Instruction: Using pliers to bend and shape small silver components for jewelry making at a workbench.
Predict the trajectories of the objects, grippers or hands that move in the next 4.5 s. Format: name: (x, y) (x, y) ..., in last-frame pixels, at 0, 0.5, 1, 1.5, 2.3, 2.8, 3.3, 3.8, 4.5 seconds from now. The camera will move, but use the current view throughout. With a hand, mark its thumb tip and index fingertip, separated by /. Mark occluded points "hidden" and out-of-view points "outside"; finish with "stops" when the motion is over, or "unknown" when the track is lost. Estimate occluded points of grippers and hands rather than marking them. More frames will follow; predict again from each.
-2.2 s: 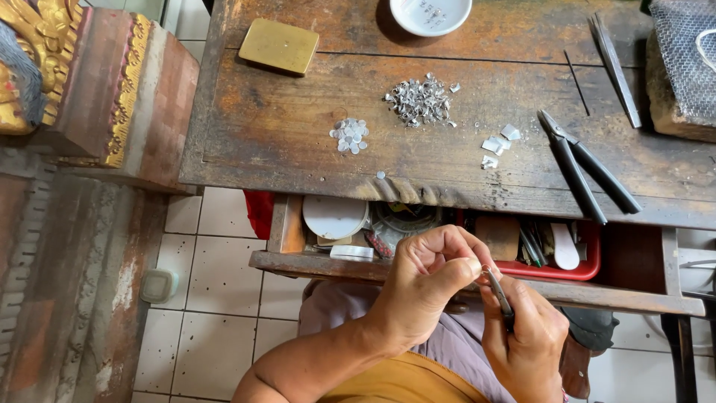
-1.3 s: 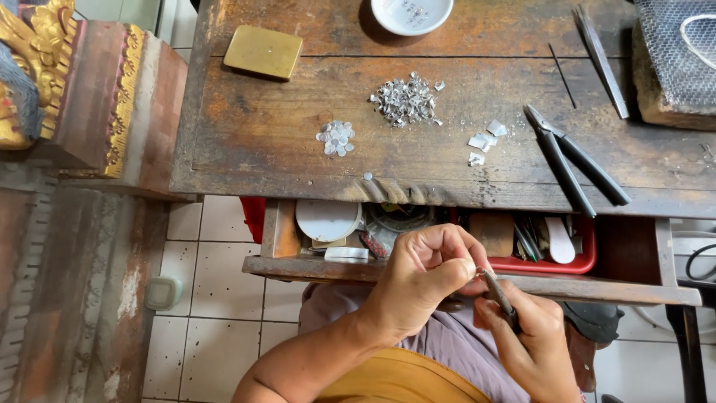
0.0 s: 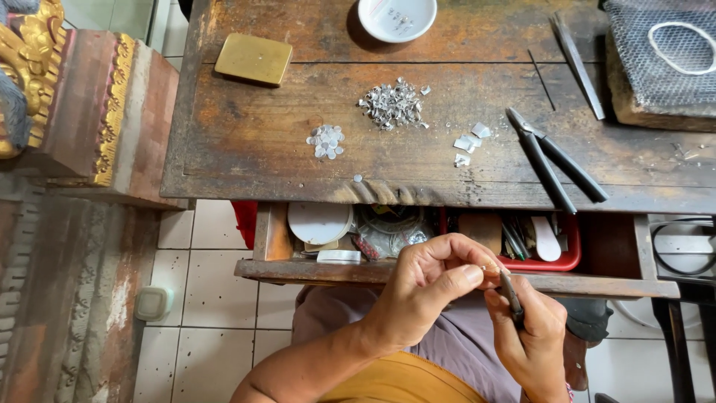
small dark-handled jewelry pliers: (511, 297) (522, 303) (505, 331) (498, 300) (497, 297) (491, 300) (485, 303) (496, 314) (498, 312)
small silver wire links: (498, 270) (487, 273) (486, 329) (471, 285) (476, 275) (472, 274) (465, 277) (478, 299) (479, 296)
silver chain bracelet: hidden hidden hidden (266, 90) (305, 95) stops
left hand: (481, 272)/(492, 273) (494, 281)/(500, 270) (462, 294)/(487, 281) outside (465, 284)/(483, 248) (469, 284)/(477, 260) (462, 287)/(468, 268) (474, 286)/(479, 297) (474, 280)/(471, 292)
right hand: (495, 291)/(488, 280) (498, 303)/(486, 301) (498, 348)/(482, 368) (484, 313)/(466, 318) (477, 303)/(465, 312) (470, 310)/(454, 309) (463, 312)/(449, 302) (483, 328)/(467, 340) (482, 323)/(466, 334)

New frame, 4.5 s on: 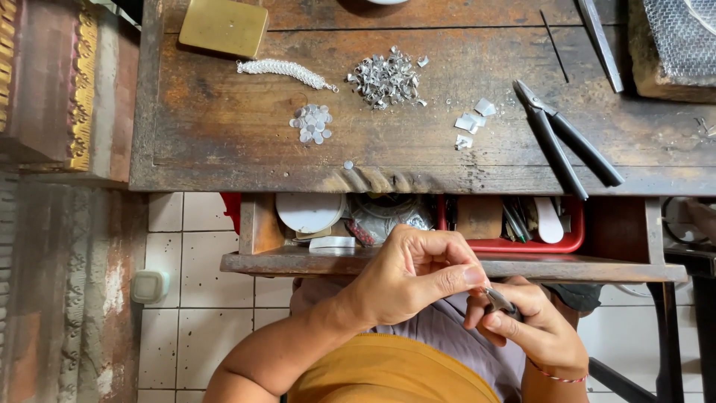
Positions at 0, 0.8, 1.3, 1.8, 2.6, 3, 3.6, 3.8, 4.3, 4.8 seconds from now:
small dark-handled jewelry pliers: (503, 303) (508, 299) (508, 302) (516, 306) (508, 297) (510, 283) (508, 273) (507, 272) (505, 273) (507, 279)
small silver wire links: (486, 290) (493, 279) (491, 282) (498, 284) (509, 275) (496, 254) (493, 240) (490, 240) (489, 242) (485, 248)
left hand: (482, 278)/(478, 290) (487, 268)/(492, 282) (487, 271)/(486, 280) (490, 279)/(508, 268) (494, 281)/(501, 272) (489, 252)/(494, 253) (483, 246)/(489, 240) (481, 246)/(486, 241) (480, 249)/(485, 246) (470, 248)/(480, 249)
right hand: (487, 316)/(469, 325) (486, 301)/(477, 296) (490, 311)/(472, 322) (509, 325)/(491, 343) (500, 313)/(480, 332) (489, 287)/(475, 272) (505, 270)/(502, 247) (503, 267)/(501, 247) (498, 270)/(499, 253) (501, 273)/(495, 252)

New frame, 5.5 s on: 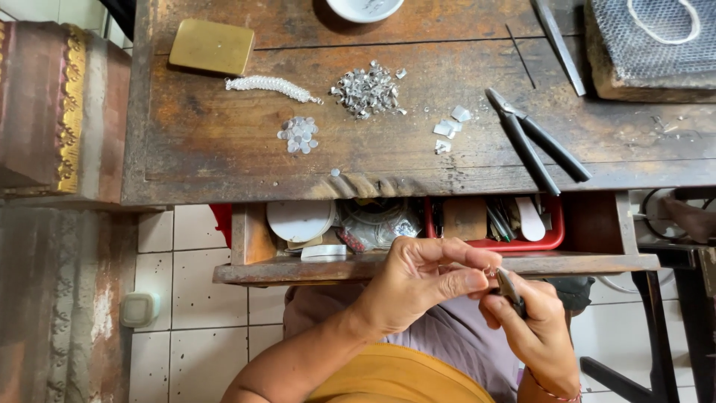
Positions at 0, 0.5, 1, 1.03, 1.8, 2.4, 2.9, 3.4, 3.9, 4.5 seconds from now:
small dark-handled jewelry pliers: (509, 290) (512, 290) (509, 288) (510, 288) (490, 262) (517, 288) (518, 294) (520, 293) (518, 302) (517, 305)
small silver wire links: (491, 270) (497, 272) (498, 269) (498, 268) (469, 232) (502, 266) (508, 273) (511, 270) (510, 280) (513, 286)
left hand: (482, 281)/(493, 262) (490, 281)/(497, 263) (493, 277)/(498, 260) (493, 277)/(498, 261) (463, 235)/(483, 235) (496, 257)/(501, 264) (499, 262)/(505, 264) (501, 261)/(511, 268) (505, 272)/(511, 277) (505, 297)/(517, 283)
right hand: (488, 292)/(487, 307) (489, 292)/(474, 299) (488, 284)/(494, 303) (488, 284)/(494, 303) (512, 264)/(495, 236) (497, 299)/(480, 287) (501, 285)/(501, 255) (498, 288)/(479, 297) (496, 302)/(479, 315) (505, 319)/(484, 336)

